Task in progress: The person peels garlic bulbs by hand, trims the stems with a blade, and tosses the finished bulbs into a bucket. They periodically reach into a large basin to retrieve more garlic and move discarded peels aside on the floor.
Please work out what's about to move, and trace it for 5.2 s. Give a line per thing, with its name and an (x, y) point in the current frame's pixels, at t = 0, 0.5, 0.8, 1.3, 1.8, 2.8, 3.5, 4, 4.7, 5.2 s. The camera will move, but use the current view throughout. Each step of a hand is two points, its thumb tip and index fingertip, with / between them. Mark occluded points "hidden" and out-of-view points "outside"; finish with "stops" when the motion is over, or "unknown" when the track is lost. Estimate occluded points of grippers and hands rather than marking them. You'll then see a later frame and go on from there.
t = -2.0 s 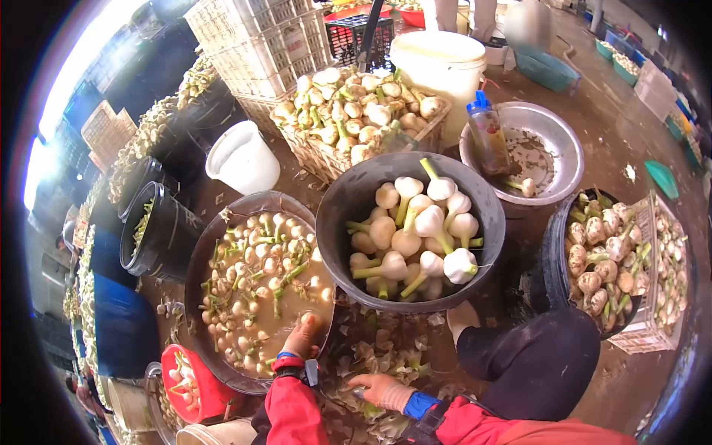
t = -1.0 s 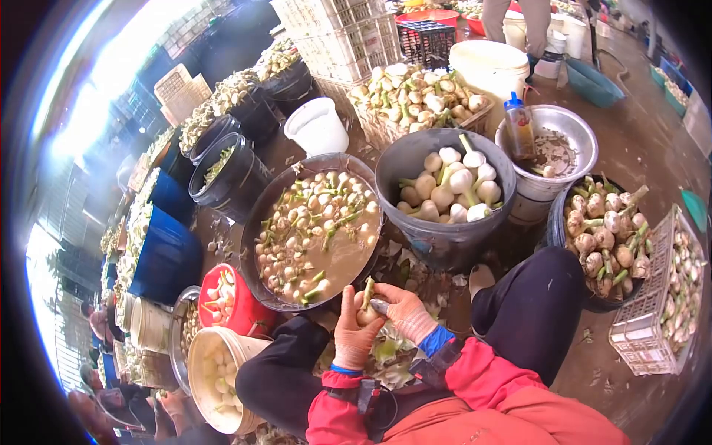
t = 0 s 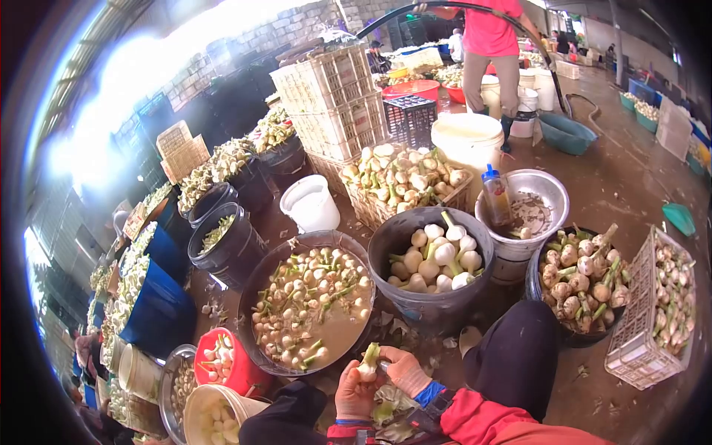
small metal knife: (384, 365) (382, 361) (381, 365) (379, 368) (397, 352) (382, 379) (382, 367) (394, 355) (375, 374) (378, 384)
garlic bulb with green stem: (367, 368) (369, 369) (363, 372) (357, 373) (379, 372) (372, 384) (367, 372) (334, 367) (360, 375) (348, 358)
left hand: (353, 373)/(356, 362) (383, 374)/(359, 360) (335, 368)/(367, 369) (366, 371)/(355, 366) (385, 380)/(382, 361) (387, 391)/(368, 362) (354, 369)/(355, 366) (316, 368)/(329, 364) (345, 366)/(351, 369) (330, 362)/(342, 360)
right hand: (384, 367)/(372, 351) (378, 361)/(374, 353) (380, 366)/(370, 355) (375, 367)/(370, 359) (393, 348)/(387, 344) (378, 383)/(367, 364) (385, 369)/(370, 353) (393, 358)/(381, 345) (374, 374)/(373, 370) (381, 381)/(374, 378)

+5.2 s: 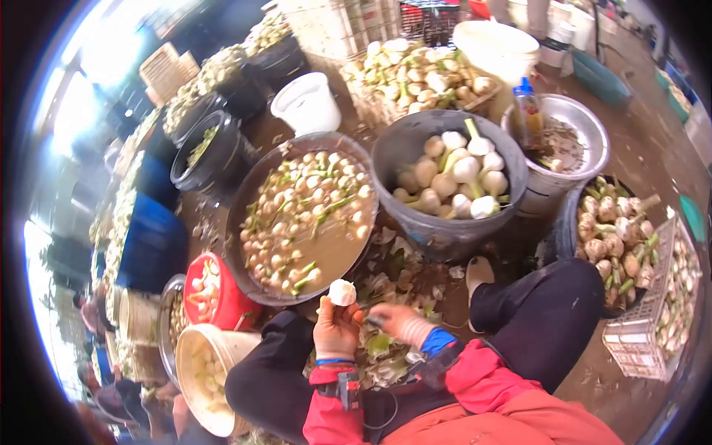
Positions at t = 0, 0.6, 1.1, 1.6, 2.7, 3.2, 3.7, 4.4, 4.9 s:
small metal knife: (375, 322) (375, 313) (375, 306) (377, 304) (384, 312) (378, 310) (624, 196) (357, 328) (331, 305)
garlic bulb with green stem: (342, 293) (387, 186) (202, 289) (190, 272) hidden hidden hidden hidden hidden
left hand: (320, 299)/(334, 295) (366, 199)/(379, 193) (191, 303)/(202, 297) (194, 281)/(191, 277) (201, 272)/(196, 270) (211, 258)/(203, 252) (175, 249)/(171, 238) (185, 373)/(178, 365) (233, 318)/(244, 310)
right hand: (378, 319)/(371, 313) (376, 326)/(376, 329) (375, 308)/(374, 315) (376, 305)/(376, 313) (379, 310)/(382, 317) (378, 309)/(375, 301) (641, 167)/(636, 134) (355, 326)/(352, 319) (309, 281)/(302, 276)

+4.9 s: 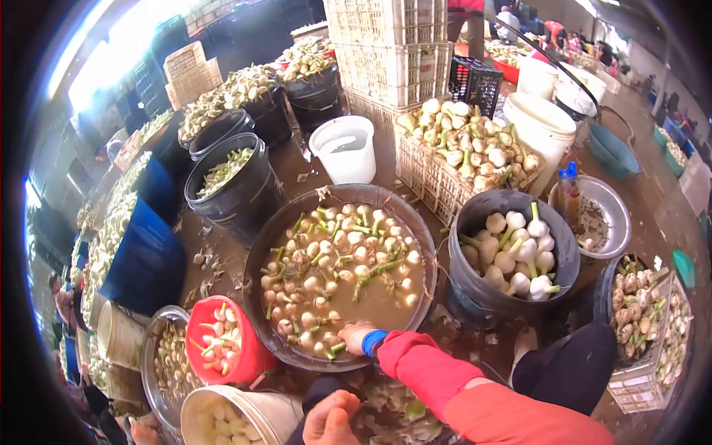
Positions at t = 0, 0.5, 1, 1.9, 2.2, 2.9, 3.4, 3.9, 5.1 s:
small metal knife: (405, 380) (380, 356) (462, 399) (457, 394) (451, 388) (462, 371) (445, 403) (497, 377) (435, 383)
garlic bulb with green stem: hidden (379, 365) (449, 402) (442, 405) (432, 395) (421, 420) (432, 417) (413, 394) hidden
left hand: (338, 415)/(342, 402) (381, 409)/(358, 392) (456, 411)/(440, 394) (448, 416)/(440, 389) (426, 408)/(410, 389) (385, 426)/(406, 397) (446, 419)/(416, 392) (383, 407)/(399, 394) (352, 335)/(351, 328)
right hand: (354, 347)/(343, 340) (372, 358)/(371, 348) (456, 396)/(450, 386) (452, 395)/(442, 385) (450, 392)/(439, 380) (462, 371)/(458, 361) (442, 403)/(431, 391) (492, 381)/(483, 359) (431, 383)/(425, 378)

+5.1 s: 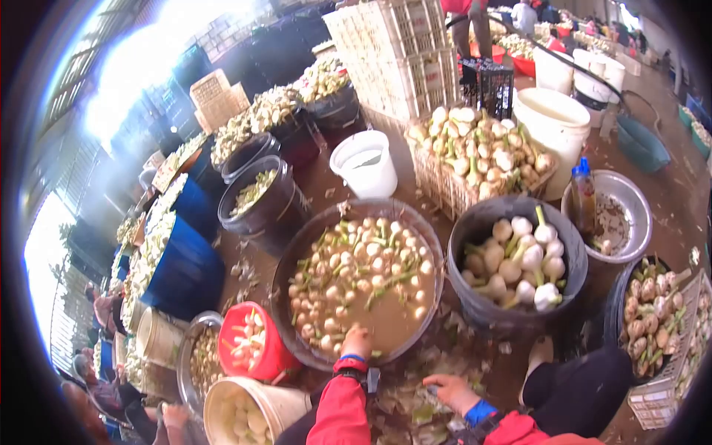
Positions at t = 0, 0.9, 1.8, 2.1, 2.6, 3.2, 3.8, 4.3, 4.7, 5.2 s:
small metal knife: (433, 389) (444, 373) (441, 393) (438, 396) (437, 392) (432, 401) (430, 411) (428, 419) (433, 422) (431, 414)
garlic bulb with pale stem: hidden (422, 372) (420, 395) (407, 391) (416, 386) (407, 383) (414, 405) (413, 395) (392, 392) (390, 392)
left hand: (366, 340)/(365, 333) (438, 391)/(427, 364) (433, 411)/(422, 386) (388, 395)/(423, 392) (432, 407)/(405, 383) (396, 404)/(387, 385) (394, 404)/(421, 395) (376, 400)/(405, 388) (355, 399)/(387, 383) (366, 388)/(385, 382)
right hand: (429, 389)/(425, 383) (442, 373)/(441, 356) (440, 392)/(431, 377) (434, 400)/(428, 381) (432, 389)/(427, 383) (427, 402)/(422, 387) (470, 361)/(467, 353) (423, 421)/(412, 410) (432, 426)/(419, 415) (429, 416)/(421, 414)

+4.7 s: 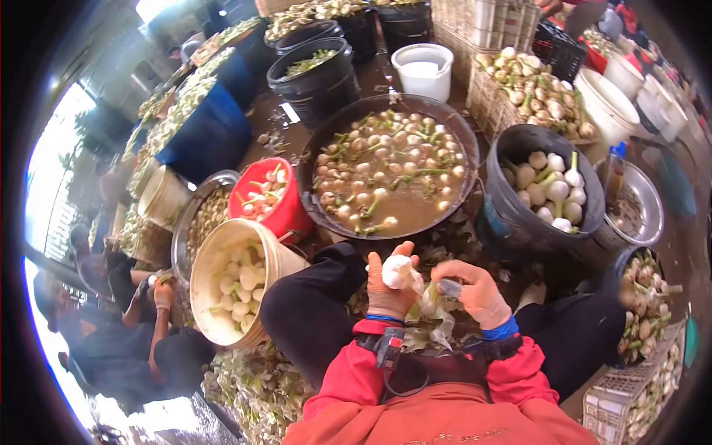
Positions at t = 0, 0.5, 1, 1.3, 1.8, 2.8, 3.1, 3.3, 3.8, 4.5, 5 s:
small metal knife: (449, 287) (440, 290) (440, 280) (440, 276) (431, 273) (458, 266) (452, 267) (455, 269) (432, 283) (469, 267) (449, 271)
garlic bulb with pale stem: (397, 271) (396, 271) (578, 214) stops
garlic bulb with thick stem: hidden hidden hidden hidden (416, 193) (433, 267) (435, 272) (426, 270) (411, 268) (401, 278) (418, 279)
left hand: (370, 254)/(405, 247) (380, 251)/(398, 252) (500, 206)/(489, 195) (412, 217)/(407, 211) (424, 193)/(413, 187) (413, 262)/(433, 260) (446, 278)/(422, 249) (410, 255)/(429, 254) (405, 251)/(409, 250) (381, 261)/(398, 258) (394, 266)/(413, 267)
right hand: (447, 292)/(439, 275) (439, 291)/(431, 287) (436, 286)/(431, 277) (438, 274)/(435, 269) (434, 273)/(430, 262) (453, 267)/(449, 249) (452, 261)/(447, 249) (452, 266)/(446, 251) (434, 275)/(430, 264) (473, 262)/(475, 247) (447, 265)/(446, 248)

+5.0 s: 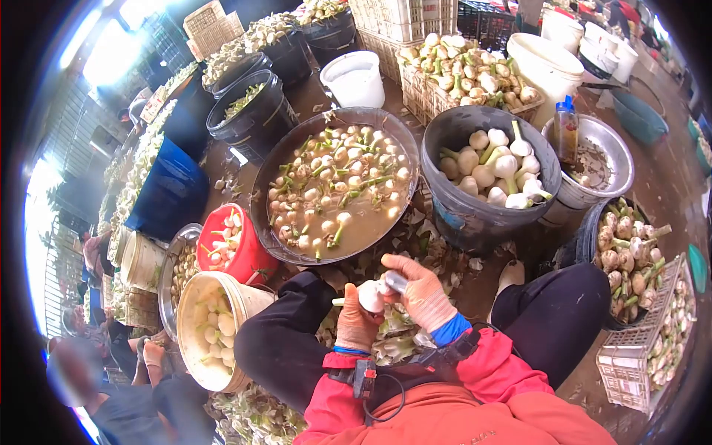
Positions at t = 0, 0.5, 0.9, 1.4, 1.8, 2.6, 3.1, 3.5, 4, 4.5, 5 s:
small metal knife: (396, 281) (411, 280) (393, 291) (400, 277) (396, 268) (395, 280) (403, 276) (408, 277) (397, 295) (401, 287) (403, 291)
garlic bulb with thick stem: (372, 295) (217, 291) hidden hidden hidden hidden hidden hidden hidden hidden hidden
garlic bulb with green stem: hidden hidden hidden hidden (379, 271) (377, 289) (380, 284) (385, 291) (383, 297) (368, 296) (374, 303)
left hand: (343, 288)/(366, 283) (208, 311)/(228, 270) (370, 205)/(375, 203) (398, 212)/(393, 212) (392, 279)/(365, 241) (357, 280)/(368, 272) (361, 274)/(374, 274) (388, 299)/(384, 277) (398, 308)/(378, 274) (367, 287)/(360, 281) (347, 284)/(374, 283)
right hand: (392, 277)/(388, 259) (411, 280)/(406, 257) (395, 291)/(389, 281) (400, 275)/(396, 266) (393, 266)/(392, 249) (390, 278)/(383, 265) (395, 278)/(391, 264) (402, 274)/(398, 265) (397, 294)/(389, 275) (401, 286)/(395, 262) (409, 291)/(400, 270)

